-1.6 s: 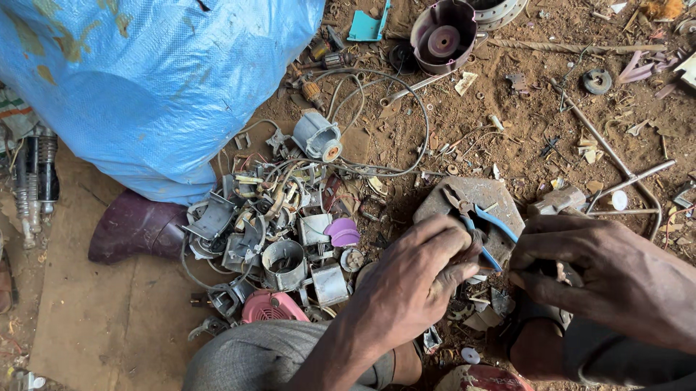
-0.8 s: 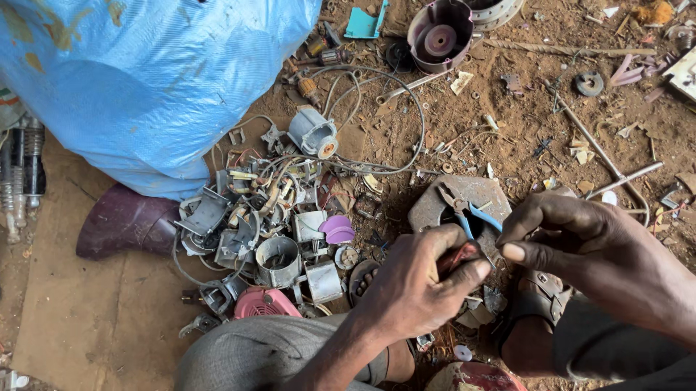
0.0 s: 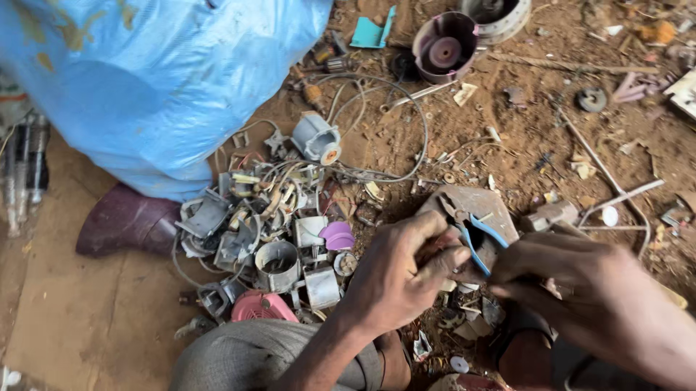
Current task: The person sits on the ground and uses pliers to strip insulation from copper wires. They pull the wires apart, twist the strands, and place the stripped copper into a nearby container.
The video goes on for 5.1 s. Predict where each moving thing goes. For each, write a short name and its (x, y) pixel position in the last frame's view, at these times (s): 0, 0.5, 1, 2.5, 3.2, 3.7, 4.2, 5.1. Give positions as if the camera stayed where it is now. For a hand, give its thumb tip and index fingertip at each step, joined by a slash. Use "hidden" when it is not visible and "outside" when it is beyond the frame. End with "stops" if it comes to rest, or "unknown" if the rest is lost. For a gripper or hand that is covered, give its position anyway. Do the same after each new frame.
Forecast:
copper wire coil on metal core: (446, 247) (457, 260) (476, 272) (484, 276) (476, 277) (471, 281) (480, 281) (471, 285)
left hand: (468, 258)/(455, 259) (470, 272)/(454, 275) (481, 283)/(472, 283) (482, 276)/(479, 249) (482, 277)/(456, 256) (482, 289)/(458, 264) (485, 299)/(474, 274) (490, 278)/(496, 264)
right hand: (504, 286)/(492, 265) (518, 282)/(510, 261) (506, 274)/(499, 261) (491, 256)/(483, 251) (499, 279)/(470, 261) (503, 279)/(498, 257) (535, 290)/(512, 258) (530, 286)/(519, 266)

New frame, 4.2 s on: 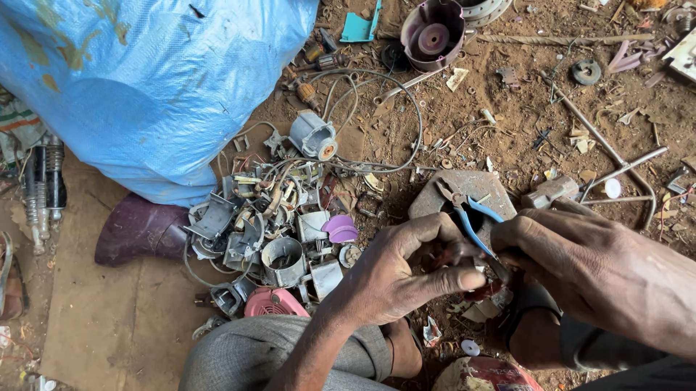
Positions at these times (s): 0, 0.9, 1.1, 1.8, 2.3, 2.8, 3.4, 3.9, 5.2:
copper wire coil on metal core: (474, 268) (464, 272) (466, 272) (491, 287) (470, 273) (475, 288) (475, 291) (480, 286) (448, 265)
left hand: (473, 283)/(465, 261) (478, 263)/(485, 249) (480, 259)/(481, 249) (478, 260)/(489, 258) (486, 268)/(481, 261) (486, 285)/(483, 272) (500, 297)/(498, 267) (488, 295)/(479, 270) (482, 265)/(477, 258)
right hand: (533, 275)/(509, 244) (525, 271)/(514, 252) (520, 263)/(508, 246) (521, 249)/(512, 256) (514, 293)/(499, 227) (541, 308)/(503, 272) (591, 355)/(513, 288) (522, 274)/(507, 258) (521, 269)/(514, 263)

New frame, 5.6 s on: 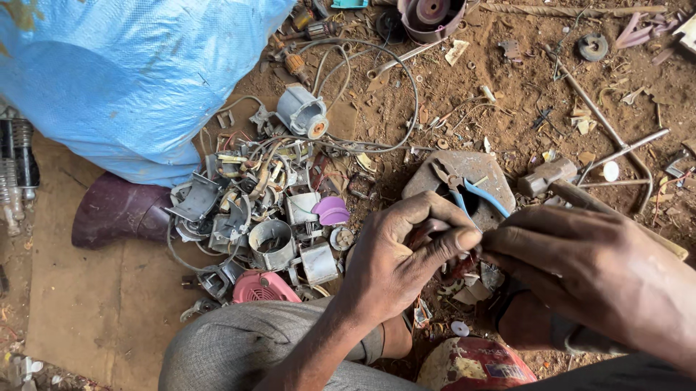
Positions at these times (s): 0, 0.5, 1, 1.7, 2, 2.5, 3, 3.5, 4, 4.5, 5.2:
copper wire coil on metal core: (446, 245) (443, 256) (472, 298) (430, 242) (408, 221) (422, 201) (436, 193) stops
blue-handled pliers: (460, 187) (460, 187) (460, 187) (460, 187) (460, 187) (465, 219) (488, 176) (456, 177) (461, 158) (454, 173) (452, 170)
left hand: (472, 236)/(464, 233) (479, 247)/(467, 244) (494, 293)/(480, 288) (449, 242)/(444, 235) (416, 211)/(413, 204) (433, 185)/(423, 188) (444, 182)/(430, 182) (445, 178)/(434, 174) (443, 181)/(434, 178) (442, 182)/(431, 178) (441, 179)/(438, 174)
right hand: (515, 279)/(493, 245) (514, 250)/(508, 244) (521, 246)/(524, 249) (475, 230)/(473, 213) (447, 191)/(454, 166) (467, 234)/(491, 217) (496, 184)/(493, 174) (472, 188)/(470, 177) (481, 179)/(475, 166) (468, 189)/(467, 167) (468, 186)/(465, 167)

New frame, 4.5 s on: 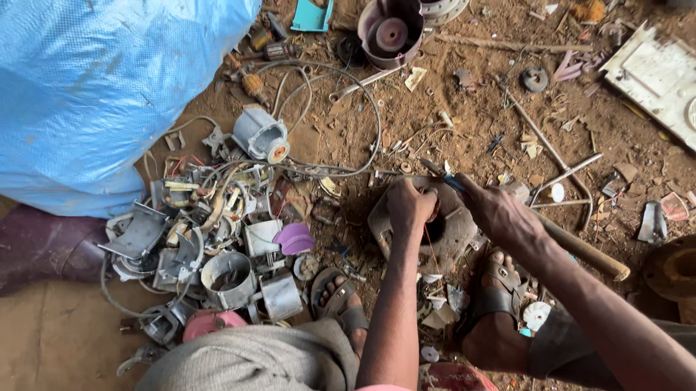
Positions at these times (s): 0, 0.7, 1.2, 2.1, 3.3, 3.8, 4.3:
copper wire coil on metal core: (430, 201) (430, 202) (428, 191) (426, 321) (434, 267) (449, 225) (451, 209)
blue-handled pliers: (449, 179) (447, 176) (460, 185) hidden (530, 149) stops
left hand: (433, 190)/(420, 186) (431, 187)/(427, 182) (438, 178)/(425, 176) (434, 326)/(418, 267) (462, 270)/(400, 170) (451, 247)/(449, 206) (413, 219)/(432, 217)
right hand: (464, 194)/(459, 174) (464, 192)/(457, 173) (465, 221)/(464, 195) (439, 279)/(436, 280) (460, 249)/(442, 219) (488, 220)/(463, 192) (485, 196)/(462, 213)

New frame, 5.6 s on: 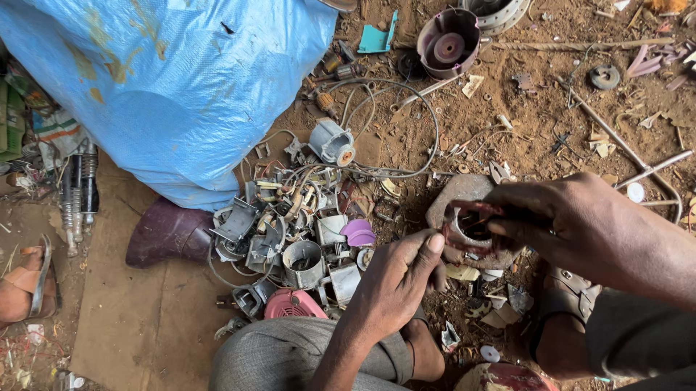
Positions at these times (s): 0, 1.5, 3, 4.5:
copper wire coil on metal core: (471, 226) (471, 252) (465, 267) (494, 280)
left hand: (441, 241)/(455, 256) (454, 252)/(458, 235) (456, 274)/(465, 270) (478, 284)/(478, 272)
right hand: (500, 237)/(486, 202) (474, 250)/(461, 228) (483, 273)/(464, 230) (487, 274)/(477, 256)

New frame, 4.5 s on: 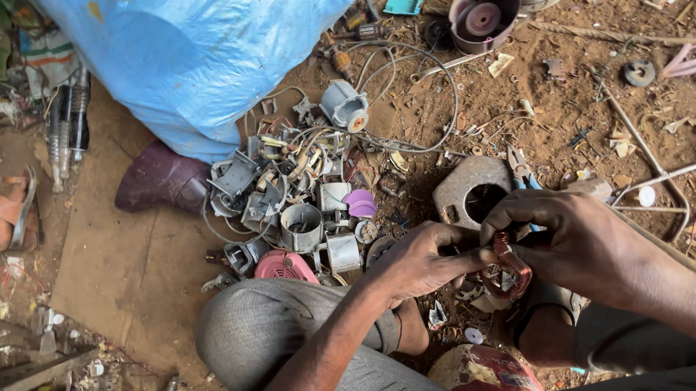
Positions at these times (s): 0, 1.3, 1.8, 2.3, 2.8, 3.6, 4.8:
copper wire coil on metal core: (505, 267) (490, 245) (489, 233) (469, 222) (482, 208) (489, 241) (487, 233)
left hand: (489, 270)/(486, 258) (459, 259)/(467, 258) (500, 261)/(481, 267) (480, 242)/(465, 257) (479, 229)/(477, 222) (473, 244)/(475, 245) (468, 235)/(472, 199)
right hand: (499, 261)/(490, 241) (502, 231)/(491, 201) (498, 223)/(508, 187) (513, 244)/(479, 222) (525, 201)/(506, 190) (542, 241)/(530, 243) (488, 214)/(493, 197)

